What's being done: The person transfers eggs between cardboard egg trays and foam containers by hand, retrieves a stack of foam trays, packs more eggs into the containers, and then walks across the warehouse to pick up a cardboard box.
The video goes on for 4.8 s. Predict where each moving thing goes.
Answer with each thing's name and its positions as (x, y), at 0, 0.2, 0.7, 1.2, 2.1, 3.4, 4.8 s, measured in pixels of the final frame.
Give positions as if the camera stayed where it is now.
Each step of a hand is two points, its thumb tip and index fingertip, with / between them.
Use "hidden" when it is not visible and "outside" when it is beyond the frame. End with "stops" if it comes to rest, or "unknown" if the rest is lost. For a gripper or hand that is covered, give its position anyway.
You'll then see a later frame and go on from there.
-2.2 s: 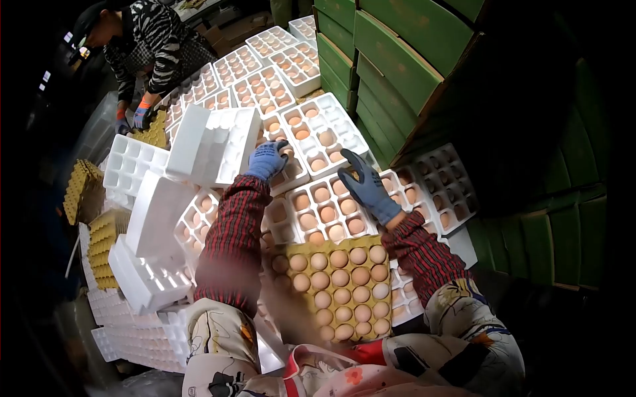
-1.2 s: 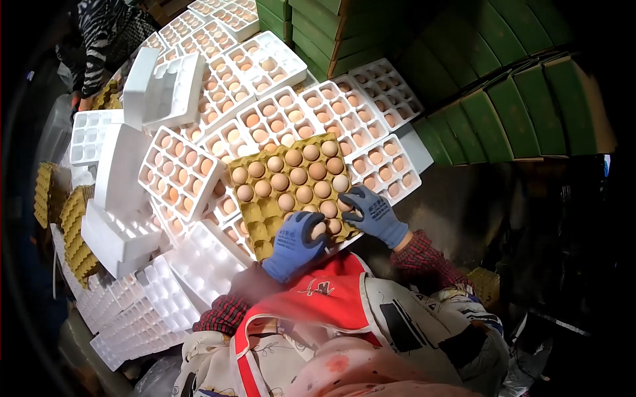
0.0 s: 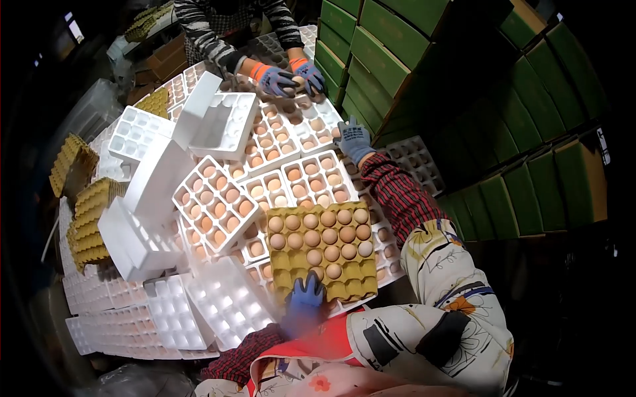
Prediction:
pale egg: (365, 248) (365, 248) (365, 248) (366, 250) (369, 253) (233, 238) (187, 312)
left hand: (327, 299)/(319, 289) (327, 300)/(319, 287) (271, 314)/(254, 299) (231, 286)/(222, 272) (317, 281)/(319, 267) (306, 253)/(303, 243) (164, 326)/(160, 312)
right hand: (336, 142)/(342, 129) (329, 127)/(330, 116) (288, 133)/(297, 119) (279, 255)/(272, 233) (367, 266)/(369, 254) (220, 252)/(204, 250) (173, 334)/(159, 315)

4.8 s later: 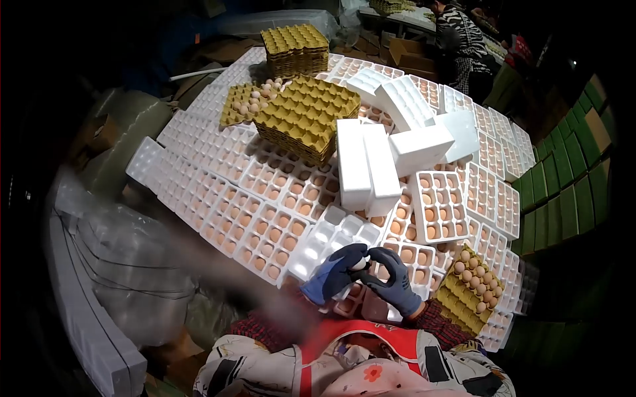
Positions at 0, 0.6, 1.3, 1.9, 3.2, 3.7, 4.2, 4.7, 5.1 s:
pale egg: (360, 262) (250, 109) hidden hidden hidden hidden hidden hidden hidden
left hand: (357, 260)/(362, 245) (252, 114)/(246, 106) (234, 143)/(233, 142) (247, 122)/(239, 119) (460, 275)/(468, 267) (463, 282)/(468, 273) (461, 253)/(462, 247) (398, 310)/(397, 291) (388, 319)/(394, 303)
right hand: (367, 275)/(375, 250) (350, 270)/(354, 248) (352, 271)/(355, 248) (356, 279)/(360, 263) (479, 294)/(486, 285) (483, 287)/(486, 279) (480, 274)/(485, 263) (453, 311)/(458, 295) (414, 308)/(412, 300)

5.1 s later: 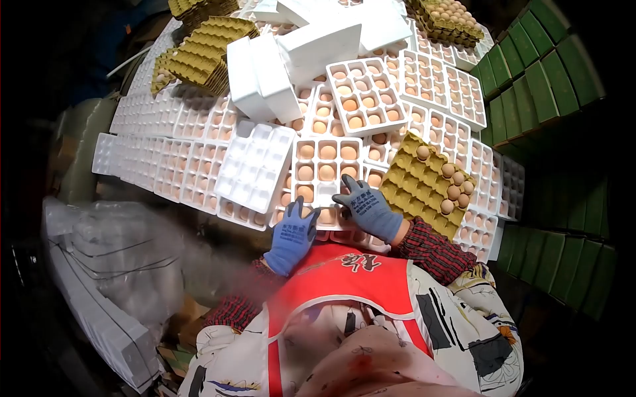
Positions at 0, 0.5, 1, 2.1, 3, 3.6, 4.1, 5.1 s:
white foam egg container: (327, 182) (327, 184) (327, 196) (168, 120) (172, 126) stops
white foam egg container: (255, 166) (255, 166) (255, 166) (250, 163) (308, 157) (308, 157) (308, 157) (302, 180)
left hand: (315, 225)/(316, 206) (288, 191)/(279, 169) (297, 208)/(283, 187) (156, 135)/(165, 136) (401, 195)/(411, 179) (458, 200)/(459, 188) (454, 172)/(457, 160) (286, 152)/(287, 138)
right hand: (344, 209)/(339, 199) (353, 206)/(367, 185) (357, 211)/(358, 192) (265, 186)/(291, 166) (463, 213)/(470, 200) (468, 194)/(474, 180) (459, 180)/(464, 170) (298, 149)/(302, 129)

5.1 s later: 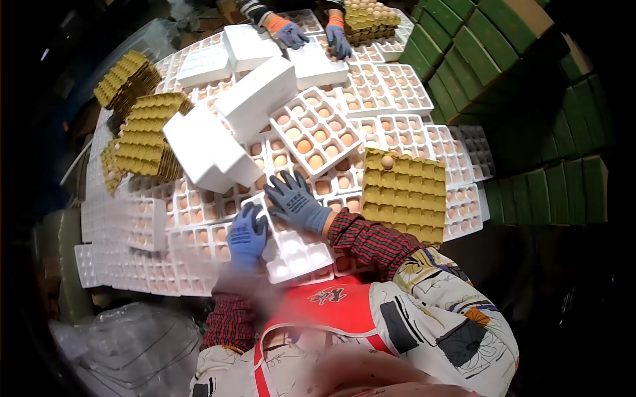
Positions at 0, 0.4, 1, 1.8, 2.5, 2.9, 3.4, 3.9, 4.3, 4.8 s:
yellow cardboard egg tray: (403, 197) (403, 197) (403, 197) (267, 92) hidden hidden hidden hidden hidden hidden
left hand: (264, 218)/(258, 203) (264, 202)/(264, 187) (315, 252)/(308, 237) (197, 187)/(199, 165) (310, 178)/(314, 176) (436, 266)/(433, 261) (492, 263)/(487, 260) (530, 291)/(531, 288) (543, 308)/(543, 304) (568, 262)/(567, 259)
right hand: (273, 210)/(269, 190) (388, 171)/(386, 153) (351, 239)/(353, 218) (432, 203)/(434, 169) (384, 330)/(393, 323) (396, 359)/(393, 358) (485, 332)/(486, 327) (472, 355)/(464, 358) (508, 335)/(502, 338) (569, 294)/(568, 292)

